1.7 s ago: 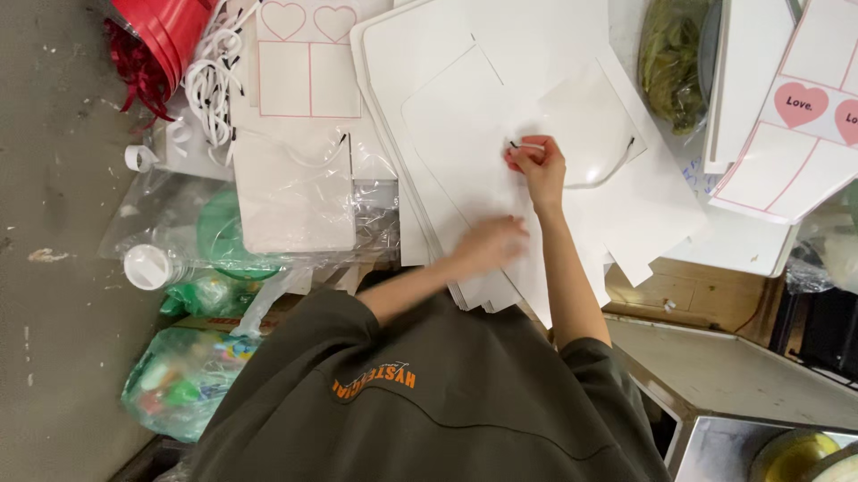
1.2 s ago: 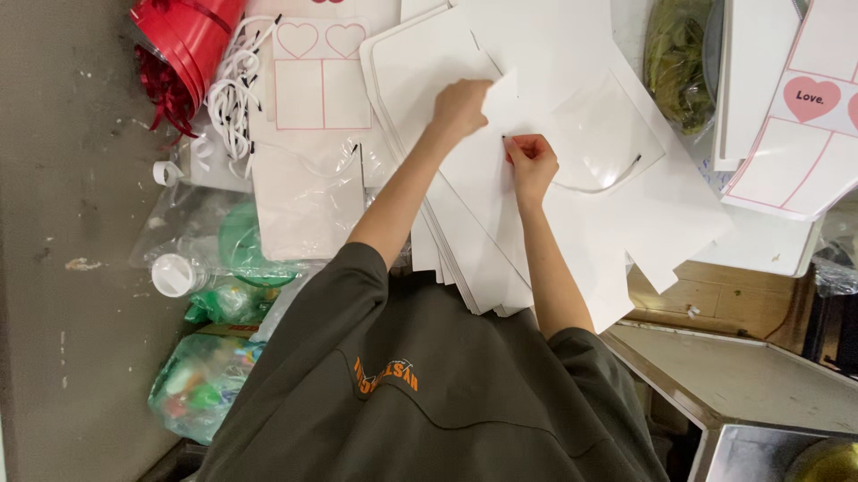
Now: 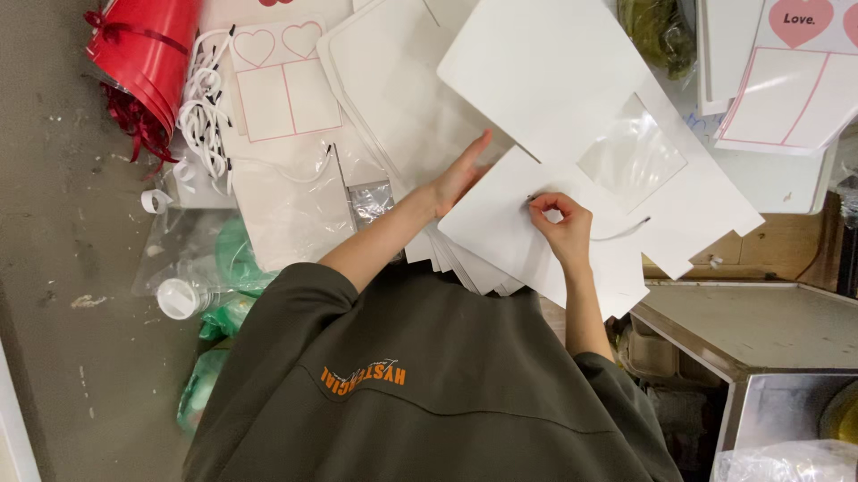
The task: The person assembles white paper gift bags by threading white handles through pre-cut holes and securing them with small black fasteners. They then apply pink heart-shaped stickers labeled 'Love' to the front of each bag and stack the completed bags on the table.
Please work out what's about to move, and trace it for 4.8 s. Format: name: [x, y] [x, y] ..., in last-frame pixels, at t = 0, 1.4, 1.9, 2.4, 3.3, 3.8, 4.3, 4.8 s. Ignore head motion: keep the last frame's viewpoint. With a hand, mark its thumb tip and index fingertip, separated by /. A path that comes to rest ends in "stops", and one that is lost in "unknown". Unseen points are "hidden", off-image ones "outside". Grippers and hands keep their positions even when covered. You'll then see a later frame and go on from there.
white paper gift bag with window: [583, 161] [599, 157] [572, 134] [523, 139] [522, 138] [545, 152] [566, 145] [582, 155]
white cord handle with black tips: [597, 237] [610, 239] [571, 221] [538, 214] [518, 210] [479, 211] [498, 173] [499, 176]
left hand: [487, 133]/[523, 169] [534, 169]/[550, 180] [489, 167]/[510, 157] [444, 158]/[459, 142] [458, 166]/[466, 135] [463, 198]/[474, 193] [453, 132]/[492, 154] [468, 110]/[500, 153]
right hand: [533, 209]/[535, 204] [547, 208]/[549, 204] [506, 175]/[511, 176] [451, 174]/[466, 170] [551, 252]/[550, 268] [469, 227]/[474, 224] [493, 189]/[490, 181] [489, 201]/[500, 200]

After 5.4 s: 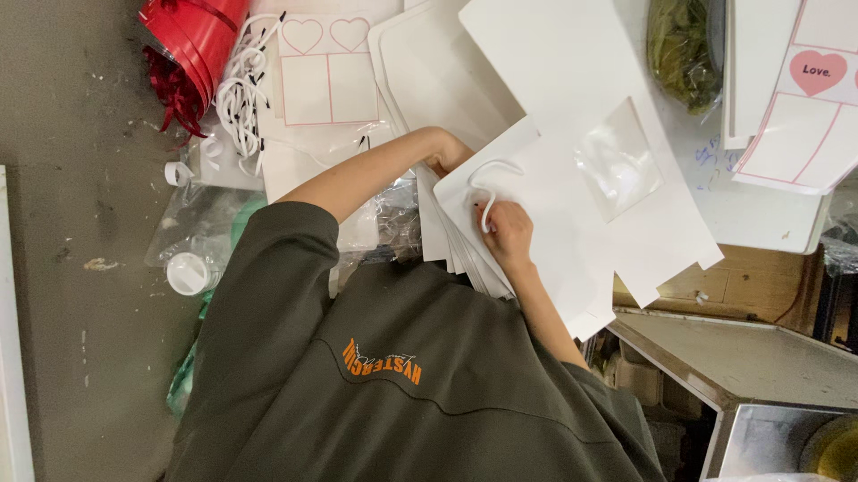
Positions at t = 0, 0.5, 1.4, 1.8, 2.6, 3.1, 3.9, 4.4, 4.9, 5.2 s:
white paper gift bag with window: [576, 167] [573, 173] [571, 177] [580, 164] [592, 163] [583, 174] [614, 185] [516, 158] [545, 134] [541, 150]
white cord handle with black tips: [485, 190] [492, 183] [477, 186] [484, 184] [508, 159] [503, 161] [791, 90] hidden hidden hidden
white cord handle with black tips: [319, 161] [319, 161] [319, 161] [319, 161] [319, 161] [319, 161] [319, 161] [319, 161] [319, 154] [440, 152]
left hand: [499, 153]/[496, 171] [491, 154]/[495, 166] [480, 183]/[481, 187] [480, 190]/[484, 165] [491, 143]/[497, 137] [475, 150]/[487, 132] [525, 202]/[531, 158] [425, 235]/[438, 179] [347, 143]/[342, 136] [447, 156]/[437, 152]
right hand: [478, 207]/[491, 221] [486, 210]/[487, 202] [480, 221]/[478, 215] [484, 213]/[481, 208] [508, 184]/[506, 181] [508, 196]/[504, 191] [766, 163]/[794, 112] [505, 172]/[537, 128] [530, 144]/[570, 109] [460, 163]/[453, 159]

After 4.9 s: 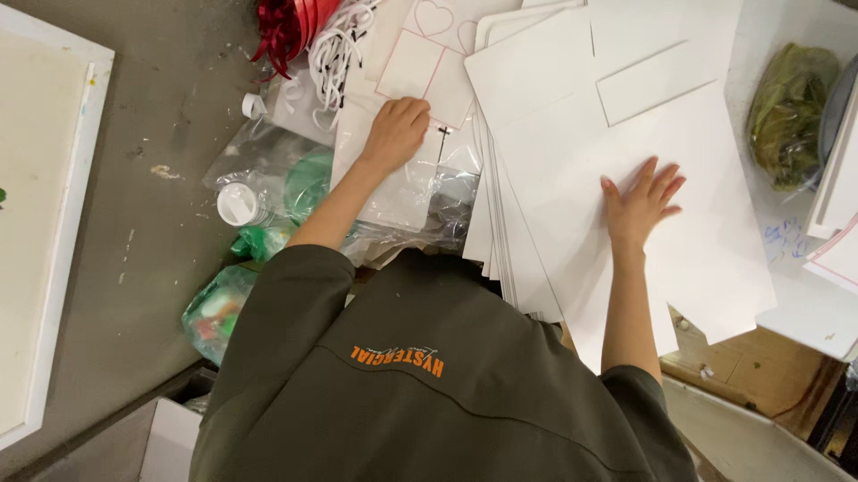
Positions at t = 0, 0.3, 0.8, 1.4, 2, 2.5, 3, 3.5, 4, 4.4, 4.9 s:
white paper gift bag with window: [623, 174] [621, 190] [621, 190] [648, 225] [650, 233] [643, 232] [640, 235] [625, 226] [626, 199] [617, 197] [610, 191]
white cord handle with black tips: [395, 131] [517, 163] [632, 233] [600, 230] [591, 219] [590, 235] [585, 229] [616, 213] [631, 207] [578, 203] [578, 196]
left hand: [422, 127]/[421, 119] [519, 168]/[510, 162] [521, 167]/[512, 160] [595, 141]/[587, 164] [583, 155]/[583, 176] [587, 183]/[585, 201] [580, 186]/[579, 200] [566, 172]/[572, 189] [552, 161]/[558, 176] [535, 165]/[539, 179] [535, 157]/[539, 170]
right hand: [600, 179]/[653, 156] [530, 178]/[523, 173] [737, 229]/[722, 216] [605, 211]/[607, 212] [585, 208]/[587, 206] [576, 212]/[585, 218] [575, 217]/[578, 228] [609, 215]/[616, 219] [612, 245]/[597, 221] [569, 230]/[572, 226] [536, 222]/[538, 218]

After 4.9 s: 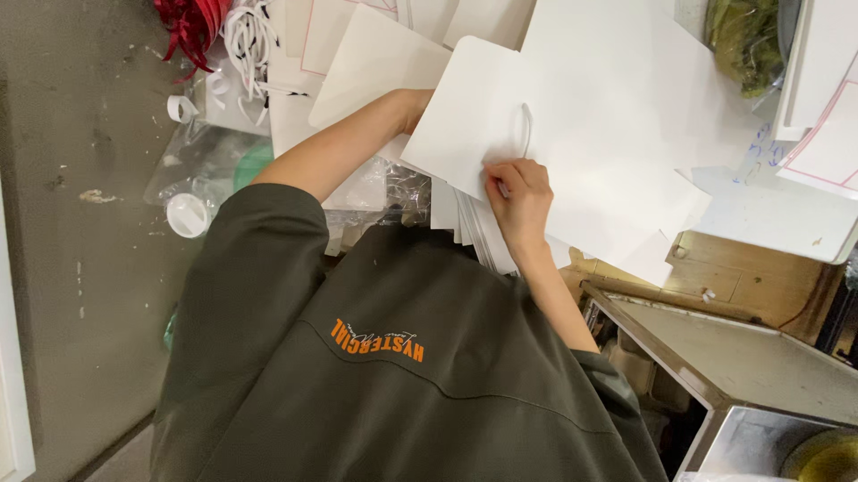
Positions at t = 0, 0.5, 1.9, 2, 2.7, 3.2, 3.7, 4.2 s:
white paper gift bag with window: [563, 127] [550, 130] [527, 94] [526, 95] [671, 38] [539, 77] [529, 93] [543, 73]
white cord handle with black tips: [524, 138] [499, 144] [484, 100] [483, 101] hidden hidden hidden hidden
left hand: [484, 105]/[492, 119] [493, 108]/[499, 120] [447, 141]/[459, 153] [447, 134]/[460, 150] [509, 93]/[477, 19] [419, 46]/[404, 15] [517, 161]/[529, 114] [702, 114]/[719, 76]
right hand: [491, 174]/[491, 169] [462, 189]/[475, 187] [462, 142]/[469, 145] [457, 150]/[464, 151] [685, 118]/[713, 34] [684, 15]/outside [546, 111]/[577, 75] outside

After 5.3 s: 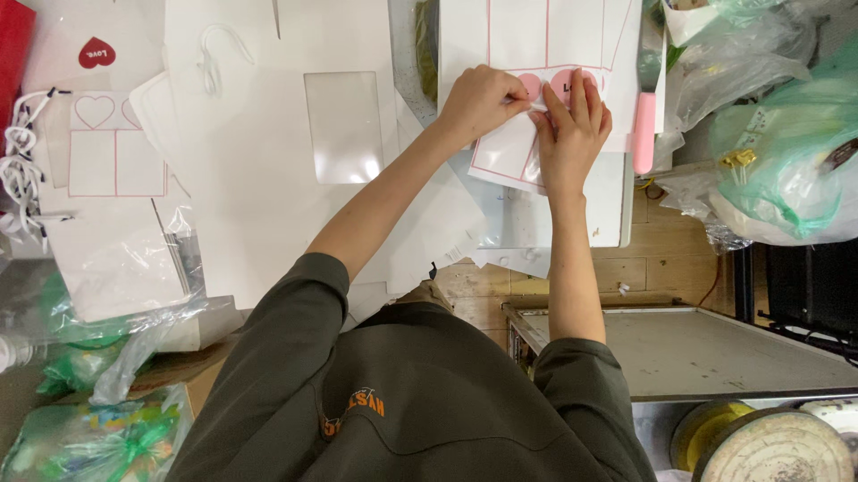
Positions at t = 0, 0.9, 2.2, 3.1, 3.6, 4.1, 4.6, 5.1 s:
white paper gift bag with window: [288, 141] [288, 141] [288, 141] [288, 141] [288, 141] [288, 141] [288, 141] [257, 187]
pink heart 'Love' sticker: [527, 87] [526, 84] hidden [306, 201] [294, 204] [281, 204] [270, 220] [270, 220]
right hand: [532, 115]/[547, 87] [528, 117]/[540, 95] [534, 127]/[534, 121] [334, 196]/[355, 197] [347, 199]/[365, 205] [376, 224]/[390, 218] [375, 220]/[386, 211] [393, 140]/[414, 115]

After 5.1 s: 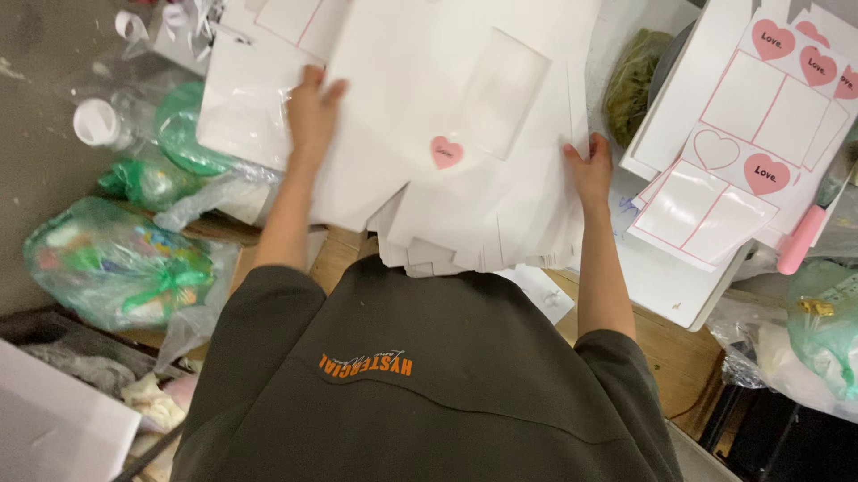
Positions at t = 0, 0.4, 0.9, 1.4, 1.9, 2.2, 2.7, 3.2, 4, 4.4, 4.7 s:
white paper gift bag with window: [436, 114] [220, 91] [206, 69] [281, 27] [320, 19] [403, 72] hidden hidden hidden hidden hidden
stack of flat white paper bags: [536, 187] [465, 123] [466, 120] [583, 195] [575, 218] [559, 218] [493, 134] [461, 129] [467, 118] stops
plain white paper gift bag with window: hidden hidden hidden hidden hidden hidden hidden [459, 127] [466, 115] [480, 111] [510, 151]
left hand: [343, 83]/[320, 76] [123, 143]/[116, 146] [108, 121]/[103, 129] [187, 44]/[186, 45] [236, 37]/[229, 32] [370, 76]/[360, 63] [356, 92]/[363, 84] [365, 110]/[363, 92] [372, 139]/[357, 118] [381, 122]/[376, 126] [390, 281]/[402, 268]
right hand: [563, 137]/[590, 126] [540, 117]/[567, 131] [537, 124]/[558, 102] [647, 230]/[686, 218] [641, 279]/[684, 273] [626, 272]/[667, 265] [563, 171]/[625, 157] [504, 171]/[554, 156] [472, 158]/[528, 140] [491, 145]/[536, 136] [488, 142]/[528, 127]

